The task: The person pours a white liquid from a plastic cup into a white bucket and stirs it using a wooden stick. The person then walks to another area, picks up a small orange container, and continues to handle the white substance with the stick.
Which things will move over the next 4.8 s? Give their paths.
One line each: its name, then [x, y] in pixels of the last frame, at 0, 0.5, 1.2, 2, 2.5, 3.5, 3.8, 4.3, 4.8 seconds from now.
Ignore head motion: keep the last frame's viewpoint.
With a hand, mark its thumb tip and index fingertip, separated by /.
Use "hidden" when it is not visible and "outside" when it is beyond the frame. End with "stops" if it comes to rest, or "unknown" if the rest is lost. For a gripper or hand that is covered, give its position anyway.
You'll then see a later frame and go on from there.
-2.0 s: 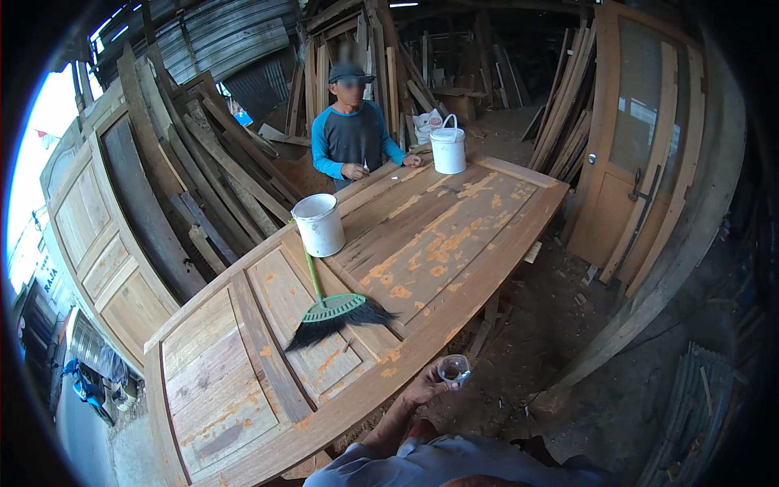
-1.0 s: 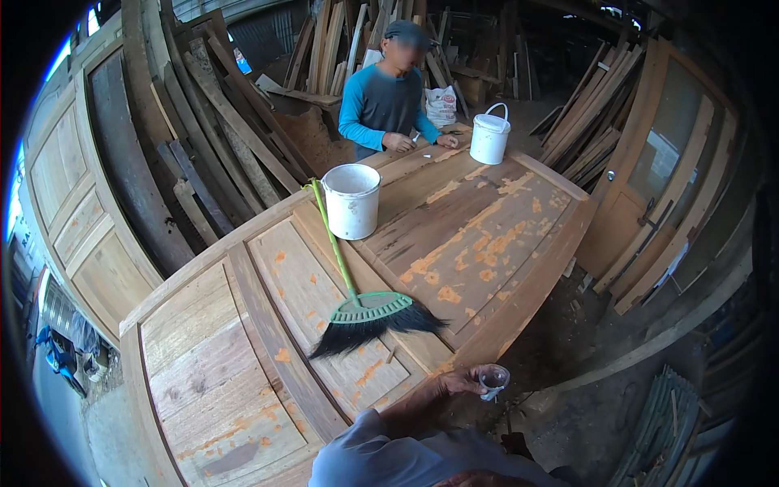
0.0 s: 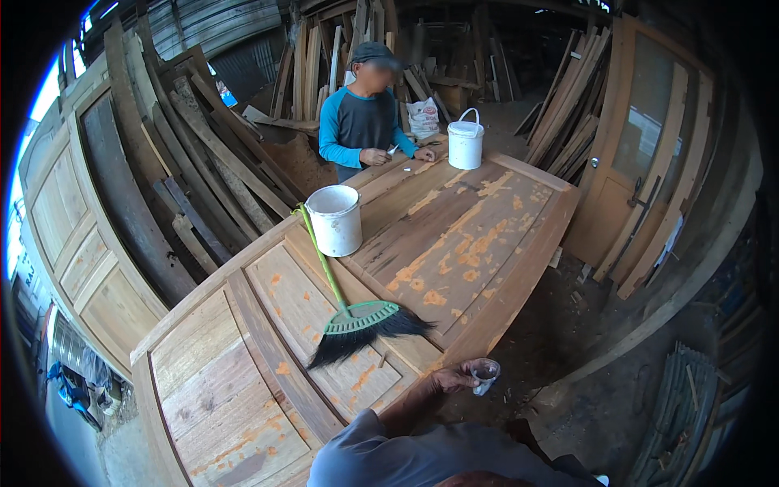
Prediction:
clear plastic cup: [483, 374] [480, 375] [525, 402] [627, 449] [661, 451] [648, 466] [639, 463] [637, 464] [609, 473]
flat wooden stirring stick: [520, 430] [522, 434] [536, 454] outside outside outside outside outside outside
left hand: [475, 387]/[496, 371] [469, 382]/[489, 368] [515, 414]/[532, 401] [622, 457]/[630, 450] [653, 458]/[662, 453] [642, 475]/[651, 459] [635, 474]/[643, 459] [633, 473]/[640, 458] [607, 482]/[610, 470]
right hand: [507, 423]/[509, 428] [511, 439]/[509, 446] [517, 462]/[515, 466] outside outside outside outside outside outside

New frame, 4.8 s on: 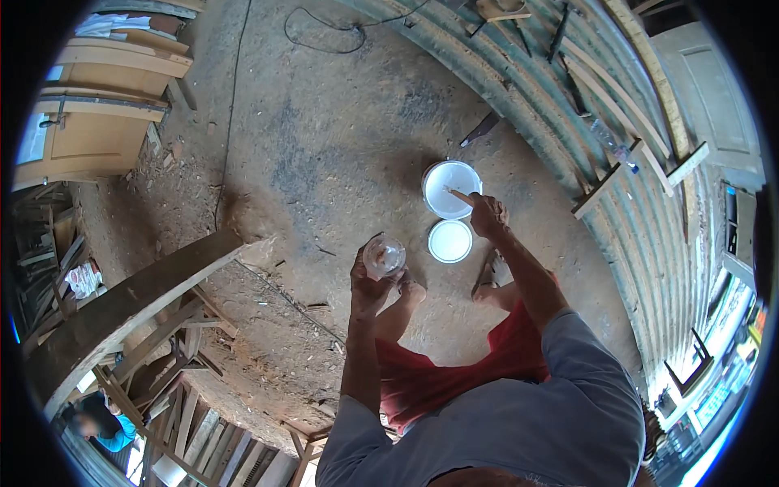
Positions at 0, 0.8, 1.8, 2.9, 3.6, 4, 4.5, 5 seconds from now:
clear plastic cup: [383, 257] [360, 244] [335, 274] [349, 245] [357, 232] [398, 219] [427, 215] [421, 214]
flat wooden stirring stick: [463, 197] [453, 180] [453, 180] [448, 193] [467, 185] [491, 185] [479, 199] [446, 210]
left hand: [404, 274]/[382, 242] [381, 248]/[345, 238] [356, 275]/[320, 272] [372, 246]/[337, 238] [381, 237]/[348, 224] [413, 230]/[388, 206] [440, 230]/[424, 202] [432, 227]/[419, 204]
right hand: [479, 209]/[474, 202] [468, 185]/[462, 179] [470, 178]/[464, 174] [459, 191]/[457, 190] [490, 185]/[482, 181] [519, 187]/[510, 179] [512, 193]/[497, 187] [479, 203]/[462, 198]

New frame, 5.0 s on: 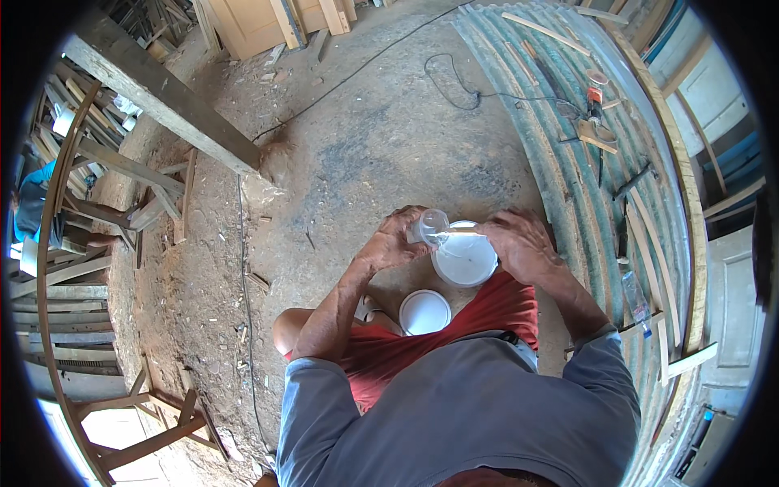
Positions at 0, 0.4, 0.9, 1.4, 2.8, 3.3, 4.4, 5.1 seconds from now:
clear plastic cup: [430, 228] [426, 223] [434, 225] [433, 223] [422, 216] [409, 200] [468, 244] [457, 209]
flat wooden stirring stick: [459, 231] [464, 228] [472, 228] [473, 228] [477, 225] [466, 252] [510, 219] [481, 252]
left hand: [431, 249]/[435, 217] [427, 241]/[431, 215] [439, 245]/[432, 210] [437, 238]/[433, 204] [424, 231]/[417, 193] [400, 202]/[393, 175] [459, 248]/[461, 245] [434, 213]/[436, 207]
right hand: [495, 245]/[482, 228] [507, 245]/[492, 230] [511, 243]/[495, 230] [511, 242]/[499, 232] [525, 237]/[513, 222] [485, 261]/[481, 255] [523, 243]/[524, 234] [495, 271]/[486, 266]

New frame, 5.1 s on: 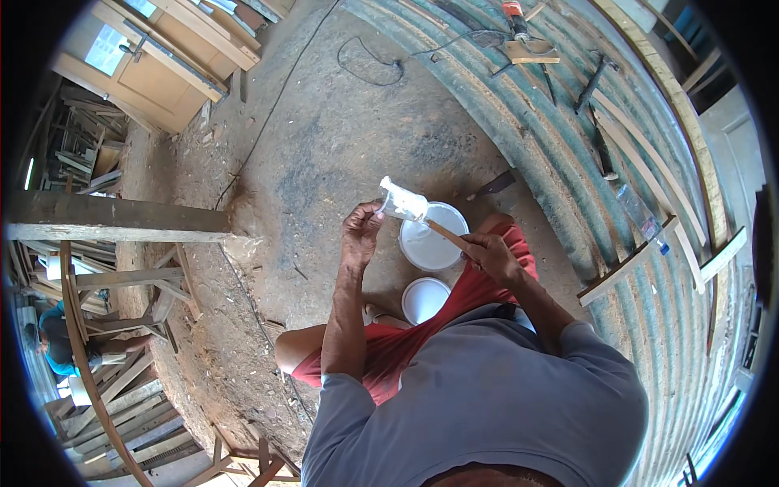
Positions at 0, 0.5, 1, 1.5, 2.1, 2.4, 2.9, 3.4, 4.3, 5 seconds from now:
clear plastic cup: [403, 202] [393, 201] [364, 211] [340, 199] [319, 201] [324, 201] [318, 205] [332, 224] [340, 221] [344, 208]
flat wooden stirring stick: [446, 233] [446, 223] [423, 237] [418, 213] [387, 243] [374, 256] [376, 206] [374, 208] [384, 222] [419, 189]
left hand: [382, 216]/[381, 209] [380, 218]/[372, 207] [349, 200]/[347, 195] [305, 194]/[322, 180] [294, 204]/[297, 188] [305, 201]/[300, 191] [301, 199]/[305, 188] [309, 206]/[330, 200] [315, 203]/[334, 200] [361, 219]/[324, 190]
right hand: [467, 247]/[458, 244] [466, 243]/[455, 236] [450, 258]/[439, 247] [450, 240]/[438, 228] [398, 264]/[392, 255] [377, 274]/[376, 266] [396, 247]/[392, 235] [409, 211]/[401, 198] [421, 219]/[410, 207] [455, 207]/[448, 188]

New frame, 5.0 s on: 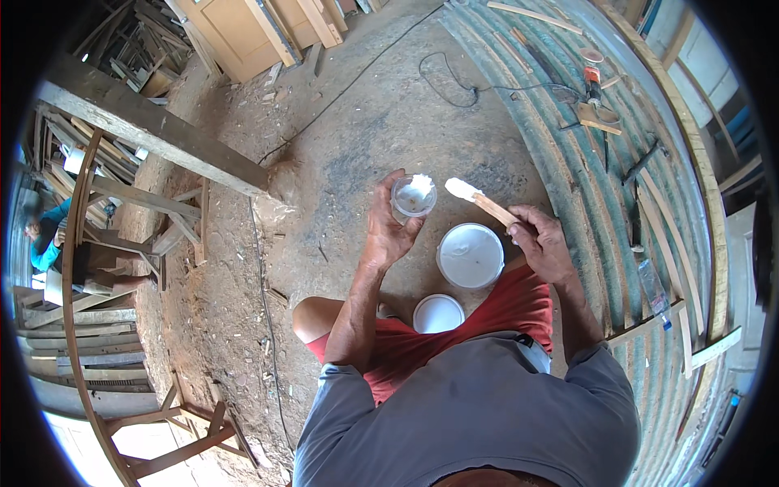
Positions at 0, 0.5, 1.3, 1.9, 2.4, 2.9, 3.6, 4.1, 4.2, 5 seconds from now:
clear plastic cup: [414, 197] [426, 206] [427, 224] [445, 246] [422, 222] [409, 201] [409, 196] [413, 189] stops
flat wooden stirring stick: [486, 203] [462, 210] [481, 198] [456, 232] [503, 216] [484, 267] [487, 232] [593, 221] stops
left hand: [424, 213]/[401, 174] [424, 221]/[421, 184] [420, 209]/[437, 193] [444, 269]/[459, 228] [427, 242]/[429, 203] [411, 207]/[404, 179] [417, 211]/[407, 177] [420, 206]/[411, 169] stops
right hand: [513, 229]/[511, 210] [501, 220]/[486, 205] [524, 205]/[514, 191] [503, 236]/[485, 226] [532, 227]/[527, 217] [502, 272]/[502, 268] [500, 246]/[500, 241] [586, 236]/[590, 235] stops

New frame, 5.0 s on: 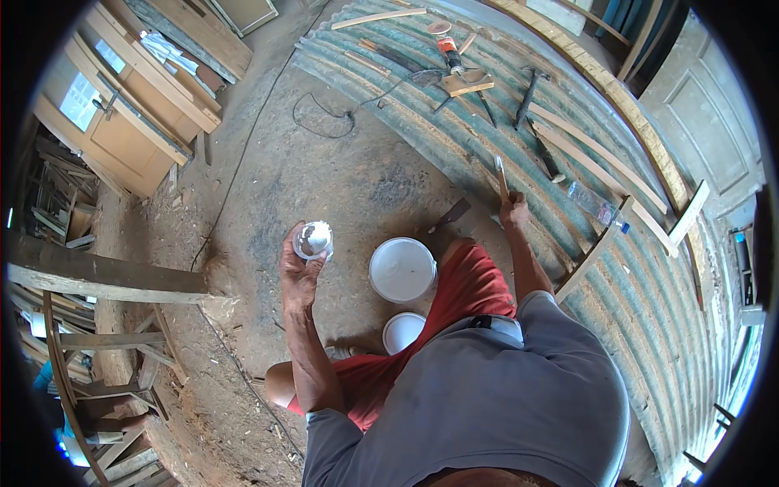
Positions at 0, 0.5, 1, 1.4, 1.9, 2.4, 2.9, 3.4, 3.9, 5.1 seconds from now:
clear plastic cup: [313, 242] [313, 226] [290, 243] [303, 254] [357, 265] [393, 323] [544, 486] outside hidden hidden
left hand: [326, 254]/[304, 226] [328, 240]/[300, 211] [302, 251]/[270, 230] [315, 266]/[288, 240] [363, 275]/[348, 247] [404, 363]/[387, 261] outside/[629, 401] outside/[501, 477] unknown
right hand: [507, 199]/[509, 193] [460, 239]/[460, 229] [438, 264]/[440, 260] [436, 278]/[438, 274] [490, 308]/[494, 299] [461, 414]/[466, 407] [483, 480]/[482, 482] outside outside outside

